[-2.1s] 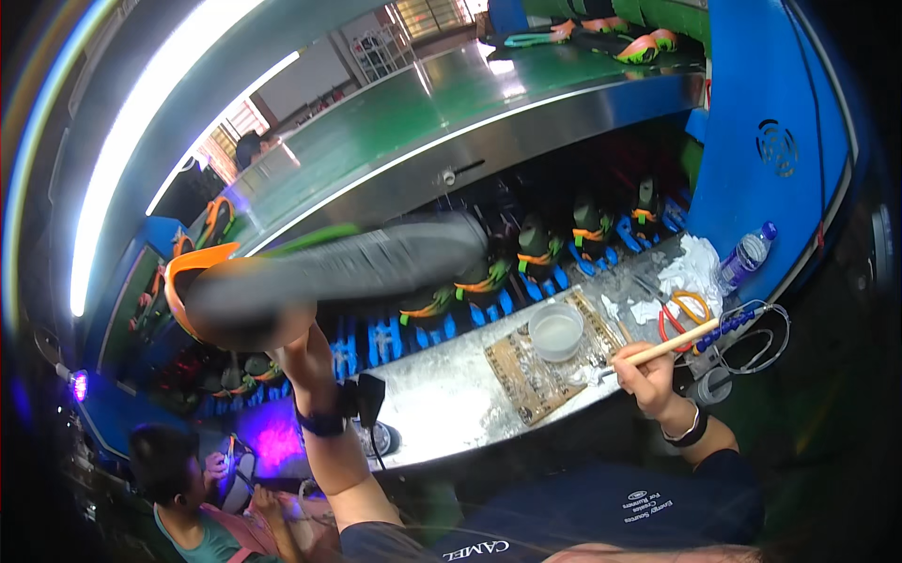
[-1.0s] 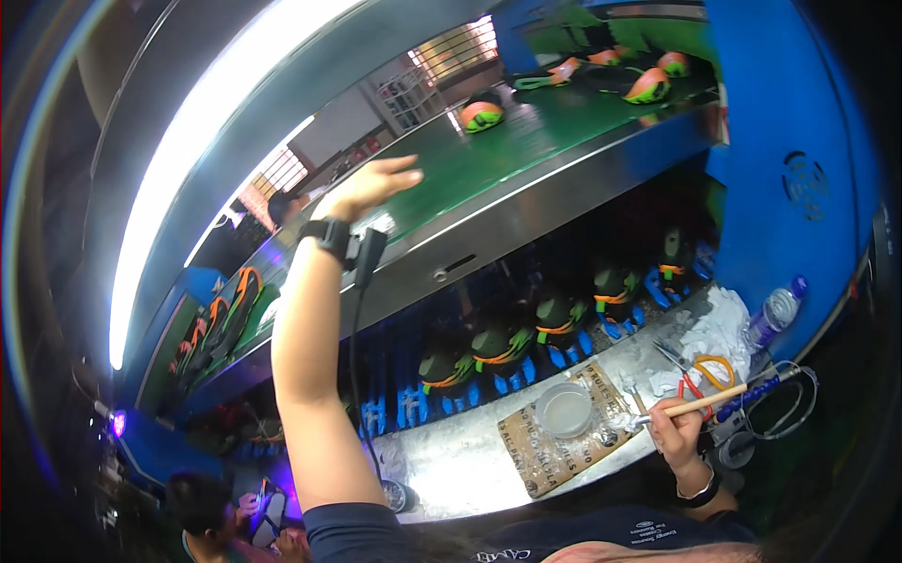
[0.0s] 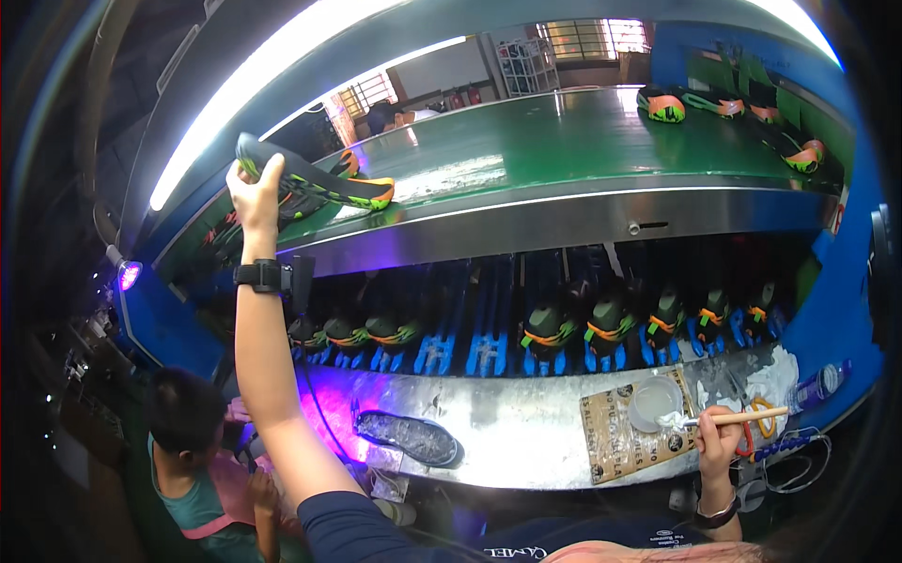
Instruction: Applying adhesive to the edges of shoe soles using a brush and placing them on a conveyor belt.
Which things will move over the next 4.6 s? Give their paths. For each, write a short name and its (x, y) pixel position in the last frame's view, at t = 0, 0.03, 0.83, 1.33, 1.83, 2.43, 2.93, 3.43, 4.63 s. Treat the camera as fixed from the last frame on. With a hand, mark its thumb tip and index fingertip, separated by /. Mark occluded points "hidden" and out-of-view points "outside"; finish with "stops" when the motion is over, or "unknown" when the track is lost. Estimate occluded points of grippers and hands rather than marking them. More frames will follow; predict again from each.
wooden-handled glue brush: (733, 418) (733, 418) (715, 398) (697, 387) (702, 390) (698, 417) (690, 433) stops
black sole with orange and green trim: (313, 176) (313, 175) (524, 394) (546, 411) (590, 366) (606, 365) (589, 355) (584, 357) (603, 390)
left hand: (284, 161)/(258, 159) (275, 153)/(251, 147) (469, 422)/(517, 392) (516, 425)/(545, 412) (595, 425)/(584, 380) (612, 436)/(604, 377) (606, 433)/(599, 400) (605, 434)/(597, 398) (604, 431)/(605, 394)
right hand: (706, 417)/(706, 416) (704, 419)/(705, 417) (687, 403)/(688, 403) (676, 396)/(678, 396) (678, 405)/(679, 402) (656, 433)/(656, 428) (650, 443)/(653, 440) (651, 449)/(652, 445) (656, 426)/(660, 419)

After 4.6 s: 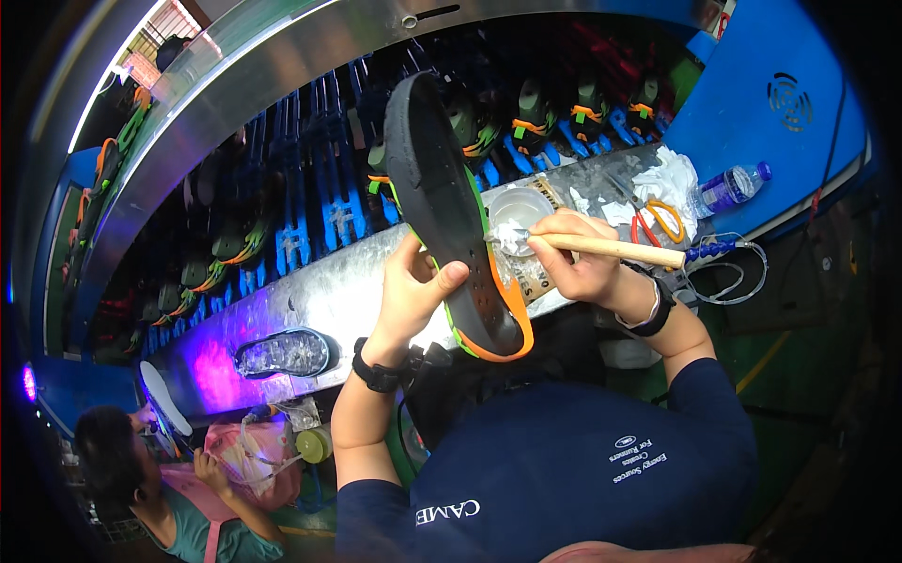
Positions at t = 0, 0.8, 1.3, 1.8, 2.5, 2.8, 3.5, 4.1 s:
wooden-handled glue brush: (592, 245) (581, 221) (744, 260) (726, 254) (690, 215) (672, 207) (654, 211) (656, 204)
black sole with orange and green trim: (451, 218) (475, 232) (523, 133) outside outside outside outside hidden
black sole with orange and green trim: hidden hidden hidden hidden (103, 163) (95, 166) (165, 82) (178, 93)
left hand: (466, 268)/(454, 221) (480, 274)/(474, 234) (532, 48)/(577, 82) (479, 26)/(474, 22) (119, 161)/(102, 171) (103, 158)/(95, 168) (187, 129)/(157, 102) (184, 69)/(179, 72)
right hand: (536, 244)/(538, 234) (532, 205)/(535, 196) (711, 241)/(711, 232) (696, 241)/(696, 235) (660, 206)/(661, 205) (641, 201)/(641, 197) (626, 209)/(624, 203) (618, 209)/(615, 204)

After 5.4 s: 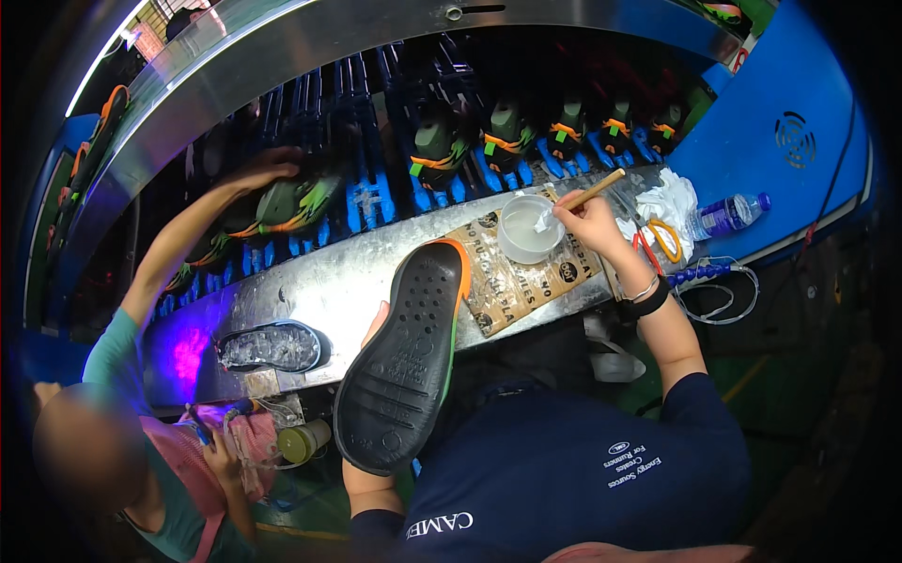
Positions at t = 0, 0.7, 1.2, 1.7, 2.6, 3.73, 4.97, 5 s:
wooden-handled glue brush: (582, 197) (600, 192) (590, 239) (589, 242) (583, 263) (572, 312) (594, 234) (610, 231)
black sole with orange and green trim: (403, 355) (422, 358) (432, 380) (435, 379) (445, 370) (448, 342) (408, 312) (399, 298)
left hand: (369, 307)/(422, 299) (419, 294)/(457, 291) (434, 298)/(476, 298) (420, 296)/(464, 297) (425, 296)/(454, 282) (423, 279)/(422, 248) (378, 263)/(377, 213) (366, 253)/(365, 203)
right hand: (556, 211)/(559, 210) (567, 207)/(563, 205) (541, 254)/(533, 242) (541, 252)/(540, 241) (537, 278)/(533, 268) (514, 328)/(515, 319) (553, 237)/(547, 233) (571, 230)/(564, 226)

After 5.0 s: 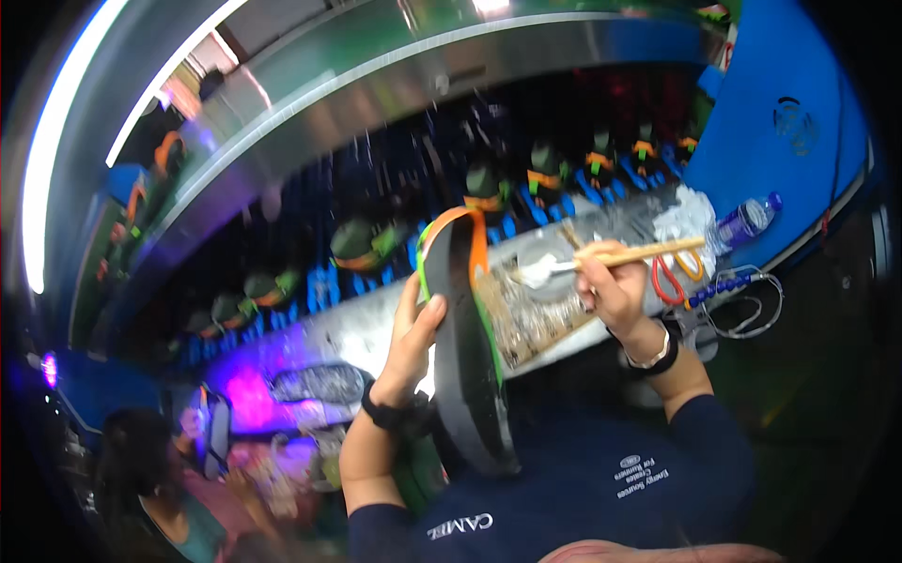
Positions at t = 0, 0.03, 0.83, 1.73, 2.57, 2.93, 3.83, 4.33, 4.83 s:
wooden-handled glue brush: (617, 258) (631, 253) (681, 270) (660, 255) (558, 242) (568, 243) (635, 232) (614, 233) (651, 237)
black sole with orange and green trim: (462, 338) (454, 326) (424, 10) outside hidden hidden hidden hidden hidden
black sole with orange and green trim: hidden hidden (152, 133) (165, 175) (132, 160) (138, 167) (468, 373) (488, 337) (461, 233)
left hand: (436, 295)/(431, 254) (427, 286)/(420, 246) (422, 47)/(332, 18) (162, 204)/(130, 216) (104, 170)/(70, 199) (122, 162)/(84, 224) (439, 376)/(448, 342) (488, 360)/(473, 323) (510, 302)/(474, 249)
right hand: (583, 264)/(578, 261) (597, 256)/(592, 253) (657, 268)/(650, 269) (640, 253)/(637, 253) (569, 219)/(564, 219) (577, 222)/(571, 222) (608, 239)/(607, 239) (593, 244)/(594, 244) (625, 248)/(619, 246)

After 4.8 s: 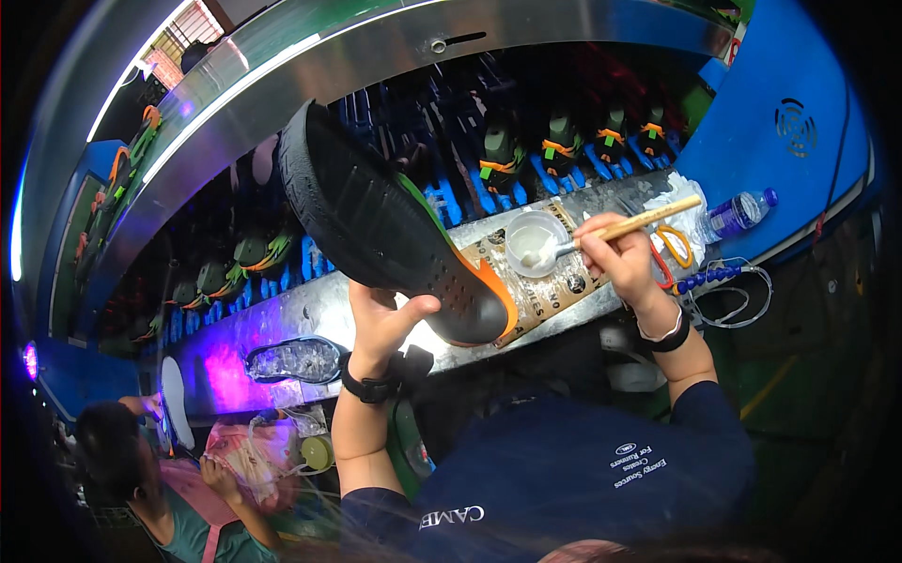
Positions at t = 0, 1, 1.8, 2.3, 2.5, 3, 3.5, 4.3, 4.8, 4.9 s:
wooden-handled glue brush: (617, 229) (590, 276) (589, 266) (575, 280) (574, 276) (576, 259) (582, 239) (710, 267) (721, 277) (708, 269)
black sole with orange and green trim: (395, 225) (374, 237) (400, 227) (413, 233) (423, 238) (449, 256) (473, 271) (493, 237) outside outside
left hand: (438, 304)/(405, 244) (460, 326)/(433, 273) (438, 298)/(396, 228) (434, 279)/(404, 219) (439, 281)/(414, 220) (466, 307)/(437, 235) (485, 325)/(451, 236) (483, 220)/(508, 204) outside (319, 33)/(318, 30)
right hand: (586, 241)/(580, 238) (541, 293)/(536, 283) (542, 284)/(537, 274) (527, 293)/(523, 284) (521, 287)/(519, 279) (524, 261)/(524, 250) (529, 235)/(527, 223) (678, 258)/(677, 250) (696, 264)/(692, 260) (678, 258)/(676, 255)

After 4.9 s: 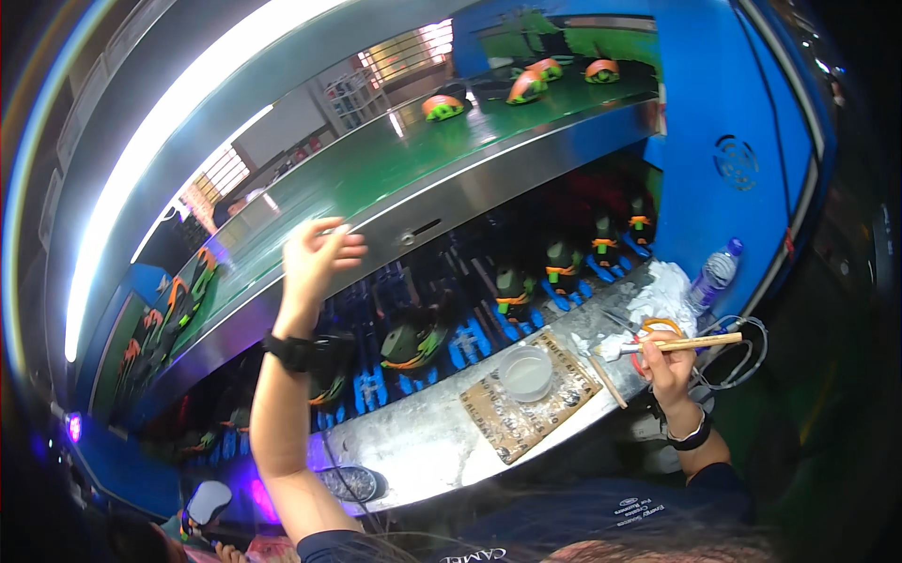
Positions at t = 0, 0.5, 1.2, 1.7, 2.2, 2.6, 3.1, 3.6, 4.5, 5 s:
wooden-handled glue brush: (676, 345) (651, 334) (625, 334) (637, 346) (582, 333) (553, 342) (562, 338) (544, 374) (545, 386) (541, 392)
black sole with orange and green trim: (194, 289) (193, 292) (190, 288) (237, 294) (285, 354) (410, 474) (419, 470) (445, 483) (452, 482) (452, 480)
left hand: (340, 229)/(339, 222) (197, 325)/(175, 322) (175, 321)/(144, 291) (249, 268)/(224, 271) (233, 334)/(285, 318) (377, 447)/(427, 429) (402, 442)/(444, 435) (437, 439)/(480, 447) (437, 442)/(470, 434) (437, 442)/(463, 428)
right hand: (647, 346)/(645, 344) (628, 336)/(626, 334) (598, 338)/(598, 337) (606, 350)/(605, 346) (556, 347)/(557, 344) (540, 356)/(545, 354) (541, 361)/(542, 358) (516, 390)/(509, 383) (515, 400)/(512, 395) (513, 413)/(509, 405)

